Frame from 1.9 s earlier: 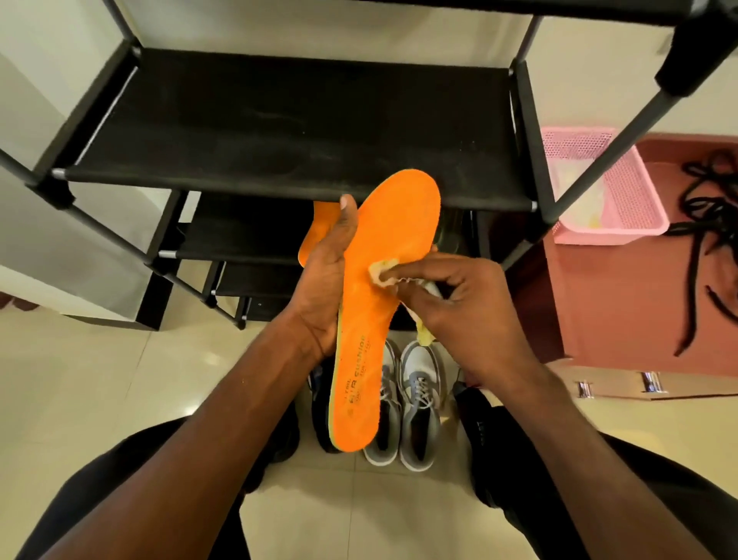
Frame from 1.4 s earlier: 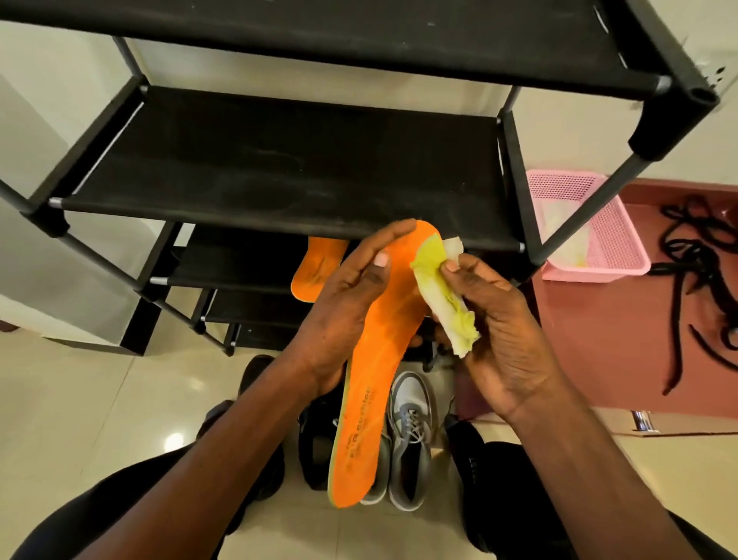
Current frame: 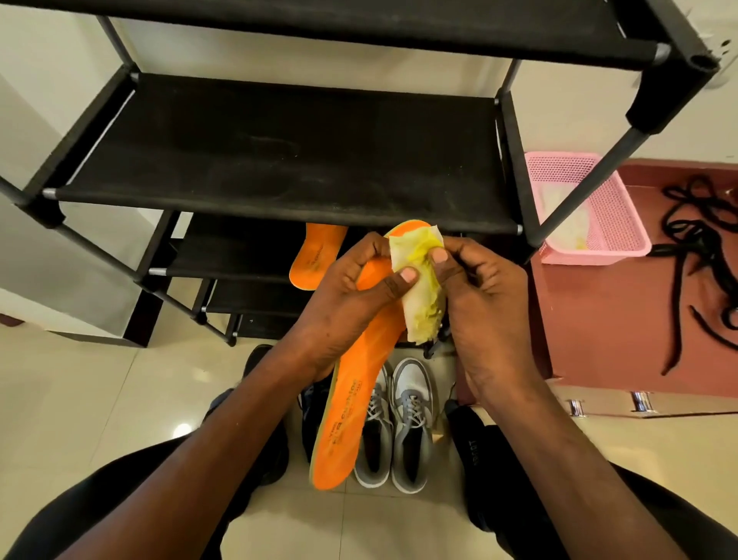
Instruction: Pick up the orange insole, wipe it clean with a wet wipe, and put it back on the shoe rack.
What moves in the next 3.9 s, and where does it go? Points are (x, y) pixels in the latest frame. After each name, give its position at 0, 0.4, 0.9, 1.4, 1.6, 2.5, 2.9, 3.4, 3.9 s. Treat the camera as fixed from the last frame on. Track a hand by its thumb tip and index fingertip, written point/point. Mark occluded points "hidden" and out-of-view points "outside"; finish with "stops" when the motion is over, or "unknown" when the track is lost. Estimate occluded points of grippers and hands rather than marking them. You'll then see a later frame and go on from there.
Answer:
orange insole: (364, 356) (355, 366) (345, 367) (348, 353) (345, 351) (343, 350) (338, 349) (331, 346) (329, 349)
yellow-stained white wet wipe: (421, 284) (412, 293) (400, 287) (396, 277) (392, 277) (386, 289) (390, 290) (381, 302) (407, 276)
left hand: (409, 273)/(405, 264) (399, 279)/(389, 277) (383, 268)/(381, 267) (383, 251)/(385, 245) (382, 251)/(384, 247) (373, 245)/(376, 249) (372, 252)/(369, 258) (370, 255)/(362, 262) (361, 245)/(371, 235)
right hand: (439, 252)/(424, 238) (419, 259)/(421, 237) (426, 258)/(414, 252) (423, 260)/(439, 243) (405, 265)/(412, 244) (392, 274)/(400, 242) (384, 281)/(390, 263) (384, 291)/(371, 280) (403, 267)/(410, 253)

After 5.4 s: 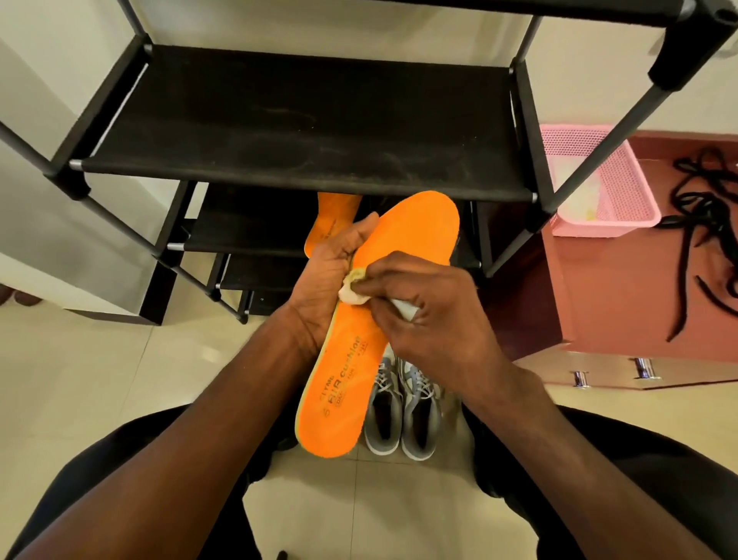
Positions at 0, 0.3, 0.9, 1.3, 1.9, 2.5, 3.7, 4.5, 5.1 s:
orange insole: (362, 323) (358, 323) (355, 319) (362, 322) (373, 320) (368, 327) (372, 329) (385, 336) (379, 317)
yellow-stained white wet wipe: (357, 286) (354, 289) (352, 295) (378, 281) (433, 244) (387, 265) (411, 266) (441, 236) (430, 257)
left hand: (379, 222)/(414, 240) (380, 224)/(416, 240) (374, 221)/(404, 235) (393, 231)/(414, 252) (387, 227)/(416, 241) (392, 233)/(435, 252) (396, 237)/(427, 236) (377, 243)/(399, 248) (407, 235)/(435, 245)
right hand: (381, 293)/(362, 283) (380, 296)/(360, 288) (374, 299)/(354, 292) (407, 279)/(384, 272) (427, 252)/(425, 224) (392, 272)/(386, 262) (399, 265)/(390, 254) (437, 239)/(433, 225) (423, 256)/(414, 243)

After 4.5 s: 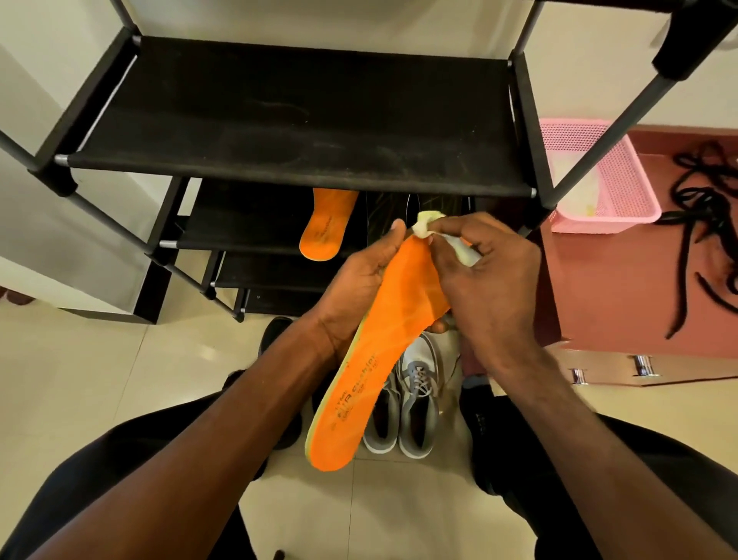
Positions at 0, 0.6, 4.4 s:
orange insole: (382, 335) (375, 316) (371, 307)
yellow-stained white wet wipe: (438, 233) (427, 255) (445, 248)
left hand: (374, 240)/(396, 246) (403, 232)/(432, 242) (383, 207)/(416, 233)
right hand: (434, 236)/(430, 221) (420, 254)/(410, 240) (438, 231)/(437, 223)

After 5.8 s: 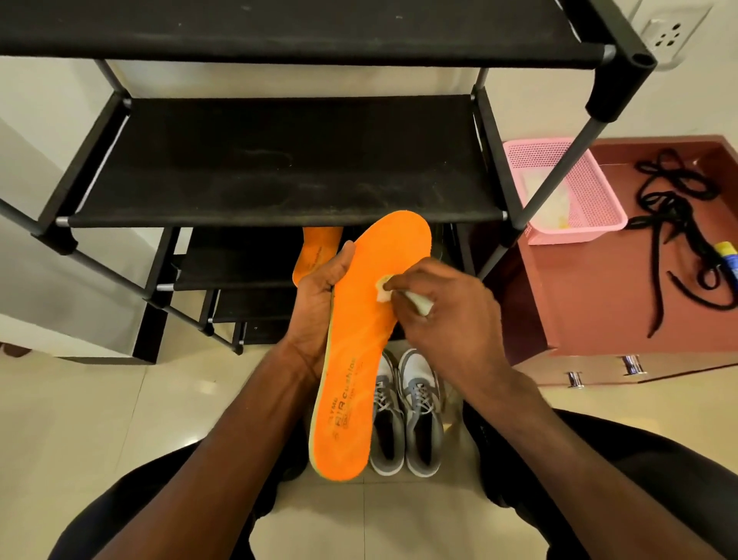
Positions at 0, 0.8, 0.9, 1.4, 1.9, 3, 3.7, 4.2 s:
orange insole: (357, 338) (366, 349) (377, 352) (378, 350) (364, 347) (378, 340) (374, 338) (380, 345)
yellow-stained white wet wipe: (392, 292) (394, 284) (413, 273) (418, 272) (379, 305) (406, 278) (406, 289) (438, 266)
left hand: (350, 249)/(381, 252) (359, 264)/(398, 273) (367, 265)/(403, 274) (370, 264)/(403, 272) (368, 263)/(402, 277) (371, 261)/(400, 266) (366, 263)/(389, 267) (377, 268)/(403, 275)
right hand: (397, 294)/(385, 284) (406, 290)/(392, 285) (431, 275)/(414, 268) (434, 270)/(422, 261) (395, 300)/(378, 293) (425, 277)/(407, 268) (429, 295)/(404, 280) (454, 278)/(440, 255)

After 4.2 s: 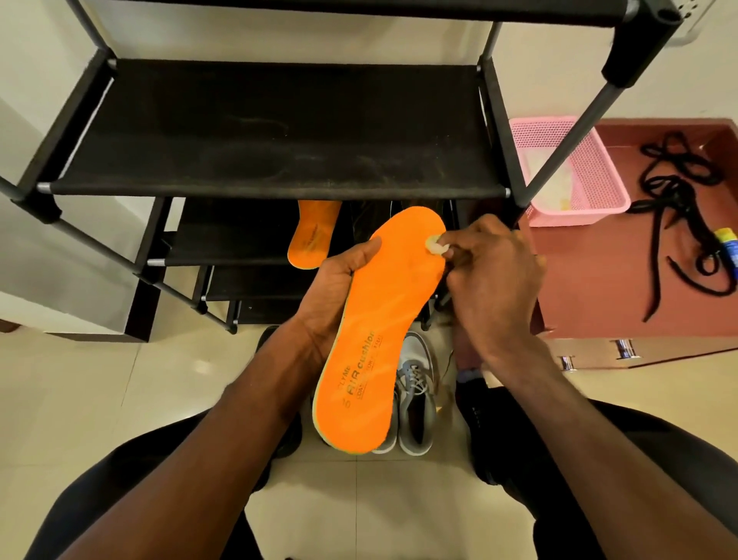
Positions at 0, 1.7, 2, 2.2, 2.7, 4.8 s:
orange insole: (376, 323) (367, 305) (361, 309) (360, 309) (352, 301) hidden
yellow-stained white wet wipe: (437, 245) (409, 259) (384, 288) (374, 294) (356, 318) (389, 271)
left hand: (375, 244)/(401, 253) (378, 236)/(393, 246) (363, 247)/(380, 259) (351, 252)/(378, 263) (350, 254)/(369, 263) unknown
right hand: (453, 257)/(439, 233) (421, 268)/(412, 254) (393, 292)/(379, 283) (388, 297)/(374, 288) (358, 319)/(346, 313) (393, 269)/(384, 259)

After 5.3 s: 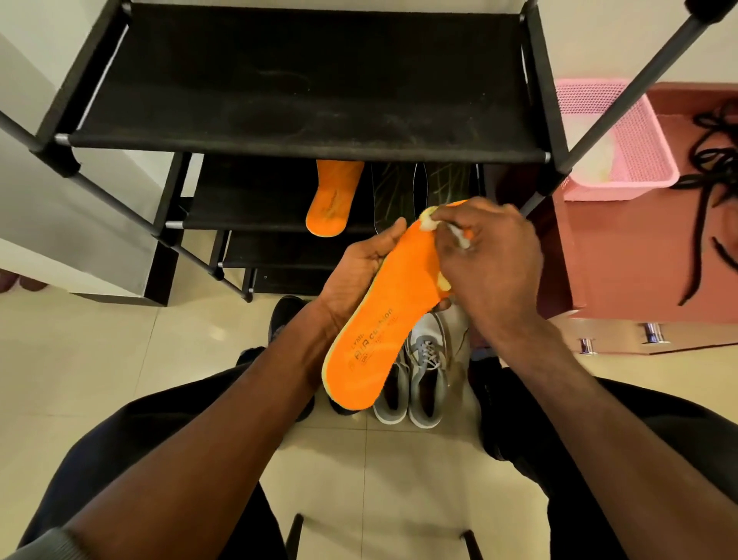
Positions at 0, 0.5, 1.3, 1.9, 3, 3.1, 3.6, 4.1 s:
orange insole: (395, 298) (401, 288) (389, 305) (389, 305) (383, 302) (385, 302) (385, 307) (382, 313)
yellow-stained white wet wipe: (436, 222) (441, 214) (442, 237) (436, 244) (418, 245) (415, 235) (435, 245) (433, 235)
left hand: (406, 232)/(430, 254) (404, 224)/(443, 247) (407, 218)/(431, 209) (423, 223)/(424, 228) (409, 217)/(399, 233) (409, 217)/(402, 230) (417, 213)/(420, 233) (417, 240)/(415, 243)
right hand: (440, 224)/(430, 211) (449, 217)/(441, 203) (452, 217)/(438, 205) (445, 226)/(437, 216) (396, 256)/(427, 223) (408, 251)/(419, 233) (424, 233)/(435, 229) (442, 226)/(444, 220)

